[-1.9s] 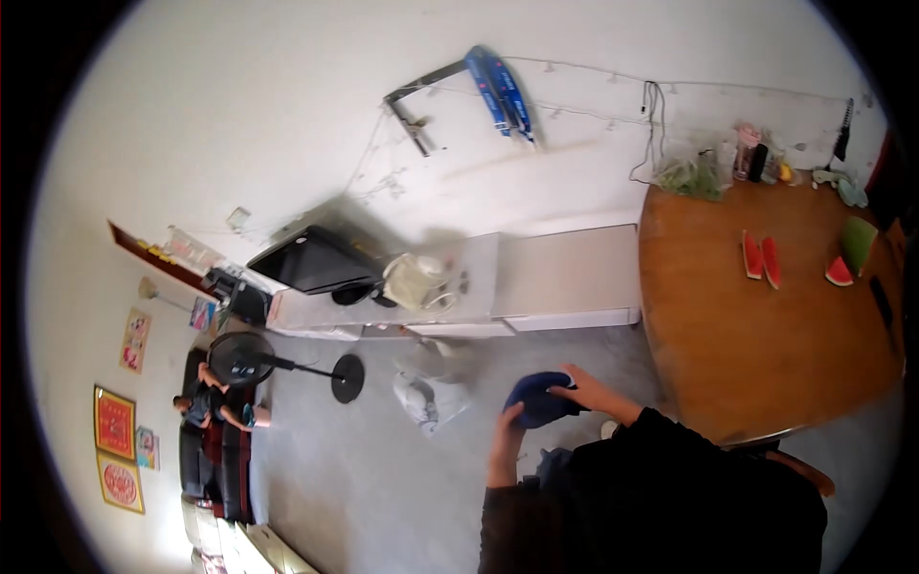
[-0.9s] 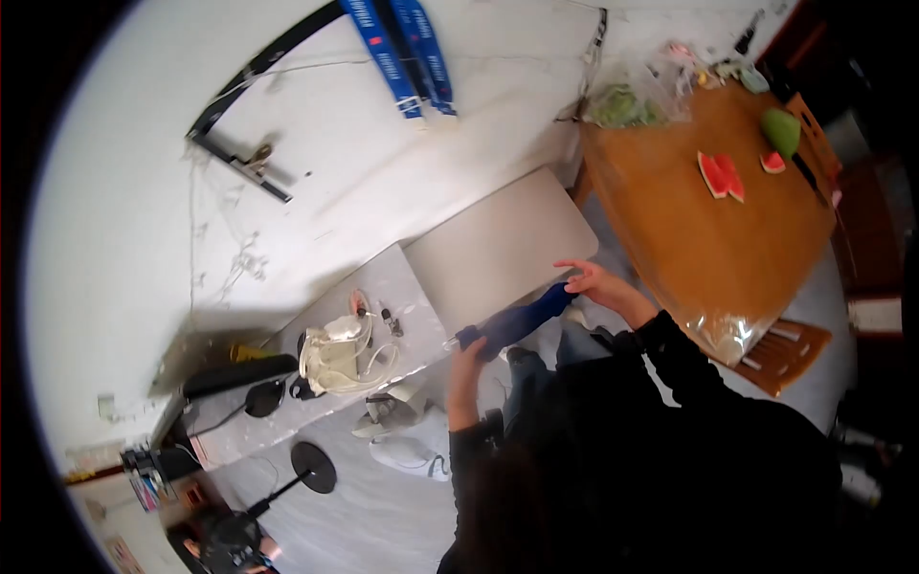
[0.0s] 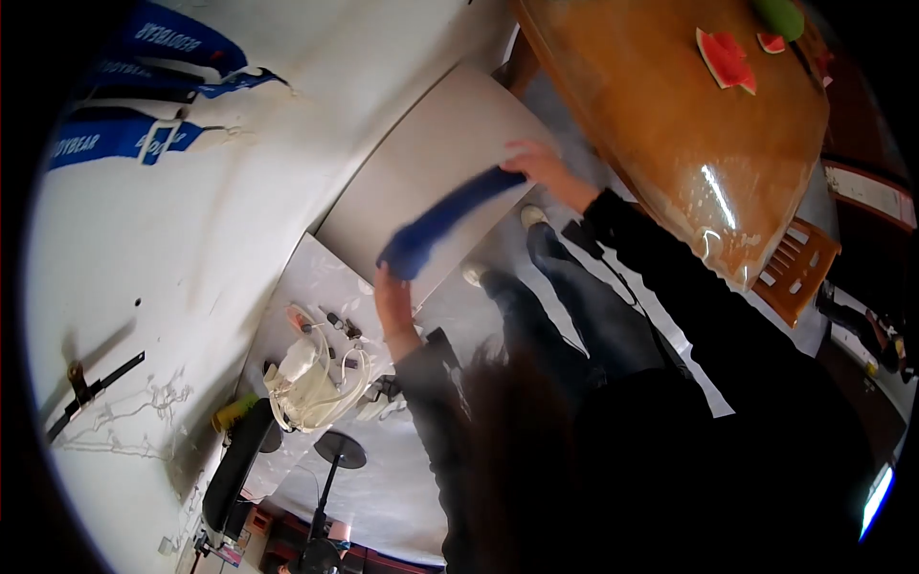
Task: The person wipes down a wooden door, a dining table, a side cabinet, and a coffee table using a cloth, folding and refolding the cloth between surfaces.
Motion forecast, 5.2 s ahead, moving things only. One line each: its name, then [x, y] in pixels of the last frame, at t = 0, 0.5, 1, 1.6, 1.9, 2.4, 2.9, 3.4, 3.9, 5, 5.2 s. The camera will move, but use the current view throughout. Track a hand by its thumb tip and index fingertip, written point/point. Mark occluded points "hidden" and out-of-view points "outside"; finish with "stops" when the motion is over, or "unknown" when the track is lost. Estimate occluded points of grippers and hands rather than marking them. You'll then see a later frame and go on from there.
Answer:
blue cloth: [444, 217] [447, 216] [437, 207] [449, 130] [477, 142] [421, 153] [391, 235] [428, 238] [482, 166] [448, 121] [452, 138]
left hand: [384, 263]/[390, 256] [428, 277]/[408, 278] [439, 236]/[413, 228] [454, 152]/[426, 141] [500, 168]/[490, 150] [392, 191]/[377, 173] [428, 264]/[397, 274] [448, 259]/[421, 265] [488, 183]/[469, 171] [442, 153]/[432, 130] [453, 175]/[446, 154]
right hand: [504, 169]/[505, 155] [517, 171]/[518, 159] [463, 203]/[450, 185] [476, 139]/[475, 114] [515, 167]/[513, 140] [444, 168]/[441, 139] [419, 245]/[404, 229] [456, 234]/[441, 221] [525, 177]/[524, 155] [474, 119]/[473, 96] [494, 142]/[492, 128]

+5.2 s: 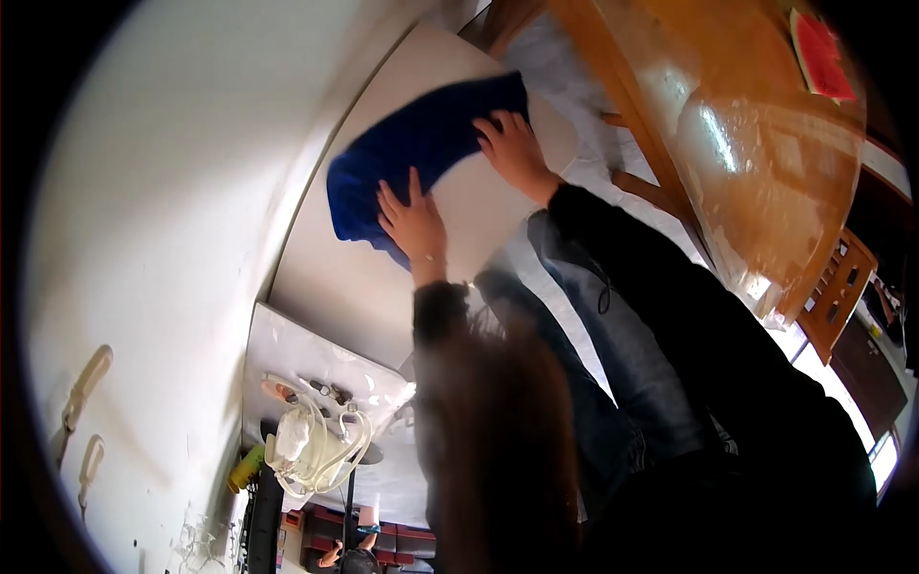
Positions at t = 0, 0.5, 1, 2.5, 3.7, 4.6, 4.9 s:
blue cloth: [416, 143] [454, 296] [496, 443] outside outside outside outside
left hand: [427, 197]/[412, 170] [467, 329]/[453, 315] [488, 447]/[483, 416] outside outside outside/[561, 573] [560, 570]/[558, 568]
right hand: [481, 142]/[476, 122] [497, 286]/[487, 275] [530, 450]/[514, 459] outside/[626, 572] outside outside outside

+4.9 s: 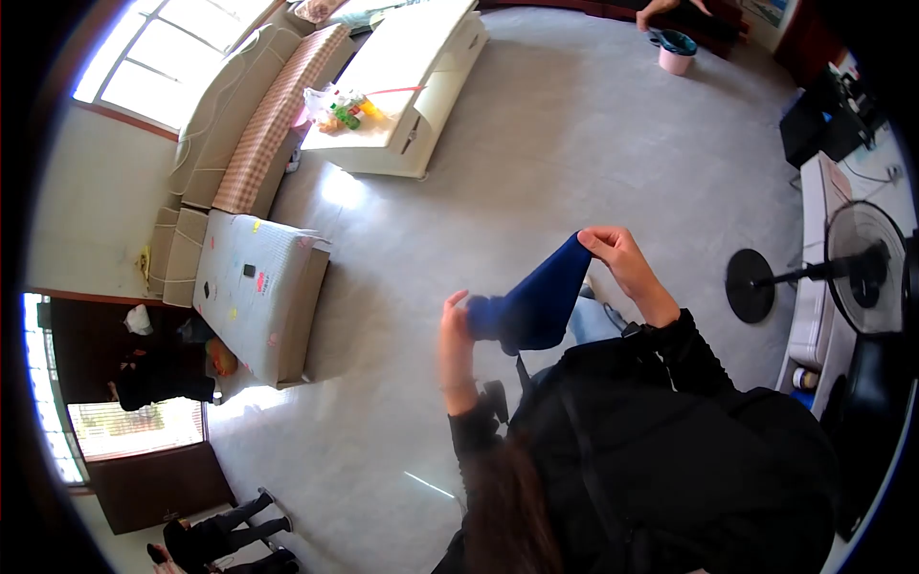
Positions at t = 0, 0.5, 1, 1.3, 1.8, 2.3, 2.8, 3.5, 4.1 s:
blue cloth: [534, 304] [505, 112] [478, 31] [469, 4] outside outside [389, 2] [426, 45] [408, 48]
left hand: [468, 311]/[465, 291] [475, 157]/[468, 147] [449, 59]/[456, 62] [453, 28]/[452, 30] [417, 13]/[413, 12] [399, 19]/[397, 20] [366, 19]/[365, 21] [420, 60]/[419, 65] [405, 51]/[395, 55]
right hand: [582, 234]/[572, 249] [529, 59]/[532, 74] outside/[488, 6] outside outside outside outside [445, 23]/[448, 25] [413, 46]/[411, 42]

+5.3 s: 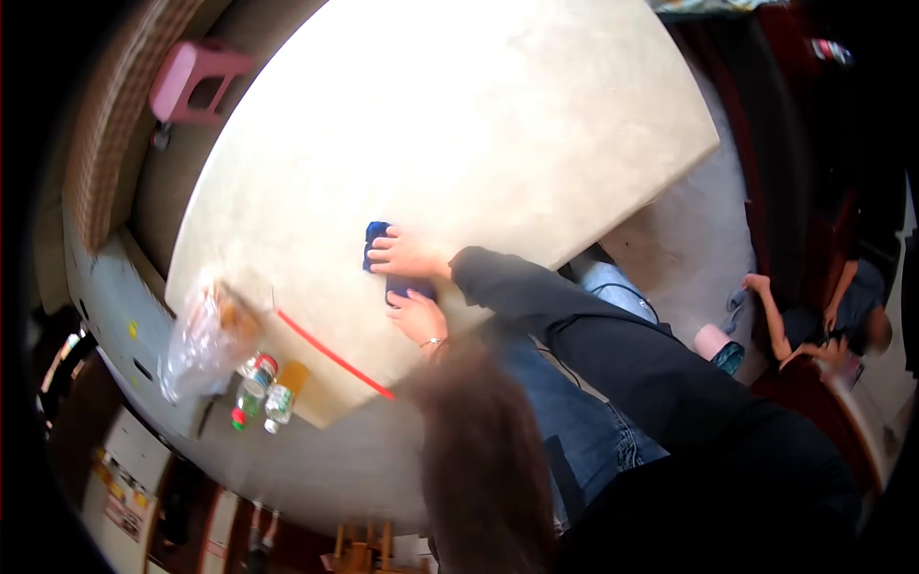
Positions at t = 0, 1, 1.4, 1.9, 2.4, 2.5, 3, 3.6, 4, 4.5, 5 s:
blue cloth: [393, 271] [632, 164] [421, 261] [384, 355] [525, 222] [583, 182] [627, 178] [630, 169] [620, 192] [641, 103] [660, 185]
left hand: [411, 290]/[389, 293] [610, 181]/[612, 157] [425, 299]/[404, 283] [417, 376]/[397, 375] [524, 272]/[510, 250] [564, 230]/[558, 204] [607, 214]/[611, 185] [601, 205]/[616, 176] [583, 217]/[606, 190] [612, 127]/[634, 98] [638, 197]/[659, 182]
right hand: [393, 267]/[376, 266] [654, 153]/[665, 132] [422, 251]/[411, 220] [372, 361]/[352, 356] [526, 221]/[509, 206] [588, 174]/[572, 152] [633, 170]/[623, 148] [638, 163]/[632, 133] [624, 174]/[621, 147] [649, 93]/[648, 69] [677, 181]/[694, 161]

